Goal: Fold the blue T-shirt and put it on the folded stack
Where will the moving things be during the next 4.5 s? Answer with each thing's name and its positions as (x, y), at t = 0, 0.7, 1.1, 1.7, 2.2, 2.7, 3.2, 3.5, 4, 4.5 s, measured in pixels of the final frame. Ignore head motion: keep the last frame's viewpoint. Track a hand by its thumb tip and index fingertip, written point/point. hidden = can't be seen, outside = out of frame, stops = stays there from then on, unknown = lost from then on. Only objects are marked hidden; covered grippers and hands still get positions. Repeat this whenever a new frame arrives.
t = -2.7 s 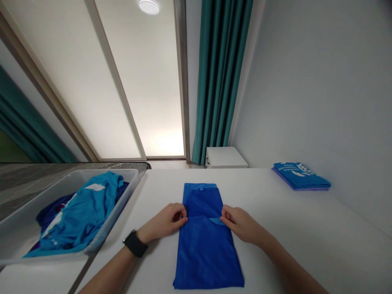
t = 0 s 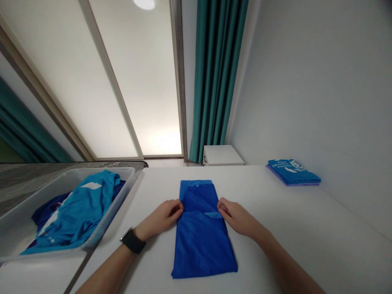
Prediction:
left hand: (184, 210)/(183, 215) (226, 219)/(220, 218) (222, 219)/(219, 219) (225, 219)/(220, 220) (229, 221)/(223, 221) (220, 224)/(223, 212) (202, 256)/(204, 222) (189, 236)/(192, 214) (184, 211)/(184, 215) (182, 211)/(181, 217)
right hand: (220, 210)/(219, 213) (227, 205)/(227, 210) (227, 211)/(224, 213) (229, 254)/(231, 261) (229, 254)/(231, 261) (237, 239)/(231, 242) (213, 245)/(211, 220) (213, 244)/(211, 219) (214, 245)/(210, 222) (212, 250)/(209, 223)

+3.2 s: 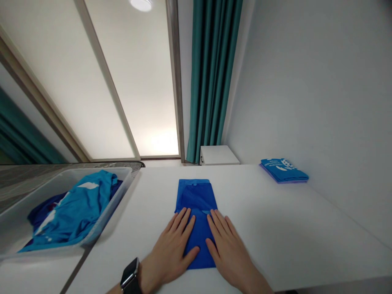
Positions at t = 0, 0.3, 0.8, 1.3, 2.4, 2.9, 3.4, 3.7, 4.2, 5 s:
royal blue T-shirt with white and yellow lettering: (197, 224) (197, 225) (195, 225) (195, 224) (196, 224) (196, 224) (197, 223) (196, 226) (193, 243) (192, 226)
left hand: (197, 249)/(199, 217) (184, 231)/(187, 210) (180, 208)/(180, 212) (177, 208)/(177, 214) (179, 270)/(190, 250) (178, 268)/(182, 263) (180, 261)/(182, 259) (177, 265)/(181, 264) (163, 279)/(168, 282) (177, 201)/(179, 203)
right hand: (207, 239)/(205, 216) (207, 238)/(205, 215) (208, 239)/(204, 217) (205, 243)/(203, 218) (215, 262)/(208, 241) (224, 261)/(220, 263) (227, 257)/(219, 259) (233, 261)/(221, 262) (239, 274)/(229, 270) (209, 203)/(206, 203)

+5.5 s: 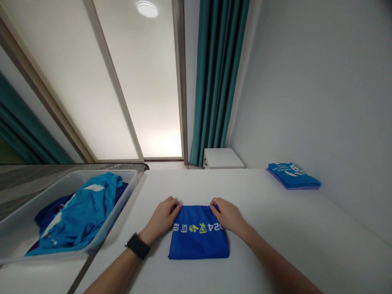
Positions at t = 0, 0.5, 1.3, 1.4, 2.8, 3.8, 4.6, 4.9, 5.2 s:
royal blue T-shirt with white and yellow lettering: (198, 232) (198, 233) (198, 233) (198, 233) (206, 219) stops
left hand: (182, 204)/(181, 212) (179, 204)/(179, 212) (179, 204)/(178, 212) (179, 202)/(177, 213) (189, 244)/(193, 241) (188, 244)/(189, 248) (185, 192)/(188, 194) (188, 190)/(188, 197) (188, 193)/(186, 200)
right hand: (212, 206)/(211, 209) (212, 206)/(211, 208) (216, 207)/(214, 208) (216, 208)/(213, 207) (230, 243)/(224, 240) (207, 220)/(207, 202) (215, 195)/(210, 191) (212, 192)/(207, 190) (211, 192)/(206, 190)

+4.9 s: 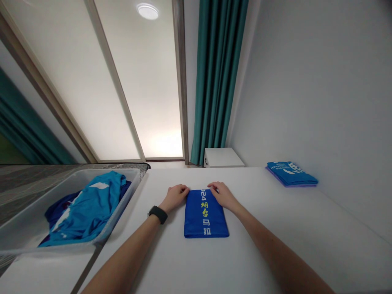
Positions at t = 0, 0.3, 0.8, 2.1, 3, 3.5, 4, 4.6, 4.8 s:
royal blue T-shirt with white and yellow lettering: (205, 213) (207, 215) (207, 216) (215, 214) (214, 204) stops
left hand: (189, 188)/(189, 195) (189, 190)/(187, 198) (188, 192)/(186, 199) (194, 232)/(194, 238) (187, 205)/(189, 208) (193, 216)/(193, 212) (194, 214)/(197, 212) (194, 206)/(195, 207) (195, 209)/(196, 210)
right hand: (212, 189)/(207, 188) (211, 190)/(207, 188) (227, 213)/(223, 211) (234, 210)/(228, 203) (234, 195)/(224, 187) (223, 199)/(218, 196) (209, 212)/(208, 211) (207, 221)/(197, 209) (206, 223)/(196, 211)

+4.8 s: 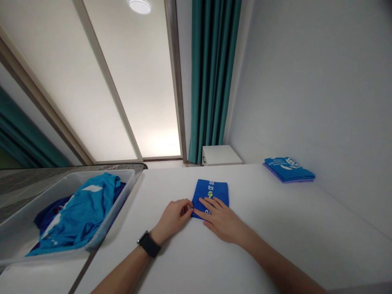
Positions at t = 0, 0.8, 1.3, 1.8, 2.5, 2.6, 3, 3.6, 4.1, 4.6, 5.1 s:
royal blue T-shirt with white and yellow lettering: (211, 200) (212, 200) (210, 200) (207, 207) (194, 221) (195, 221) (198, 220) (198, 215) stops
left hand: (192, 209)/(193, 210) (193, 216)/(196, 219) (188, 211)/(194, 213) (189, 208)/(194, 205) (196, 218)/(193, 202) (200, 227)/(196, 203) (199, 231)/(198, 202) unknown
right hand: (203, 223)/(193, 211) (217, 201)/(214, 189) (224, 191)/(219, 186) (226, 224)/(223, 213) (203, 213)/(197, 214) (206, 205)/(199, 202) (200, 213)/(199, 196) (203, 206)/(203, 193) (196, 214)/(197, 198) (217, 196)/(216, 186) (202, 209)/(200, 193)

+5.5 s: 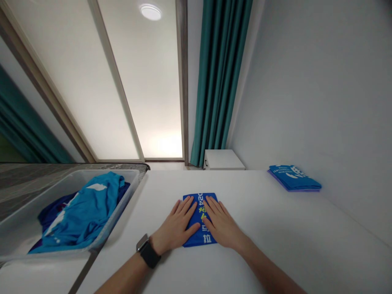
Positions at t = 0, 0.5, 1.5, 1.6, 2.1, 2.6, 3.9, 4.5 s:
left hand: (199, 226)/(200, 203) (199, 225)/(198, 203) (201, 190)/(202, 192) (200, 189)/(201, 192) (197, 190)/(198, 191) (196, 190)/(196, 192) (224, 226)/(214, 198) (224, 226)/(213, 198)
right hand: (203, 218)/(202, 202) (206, 197)/(202, 192) (205, 191)/(206, 195) (206, 191)/(207, 195) (210, 190)/(211, 196) (213, 191)/(213, 193) (216, 191)/(214, 192) (220, 193)/(215, 190)

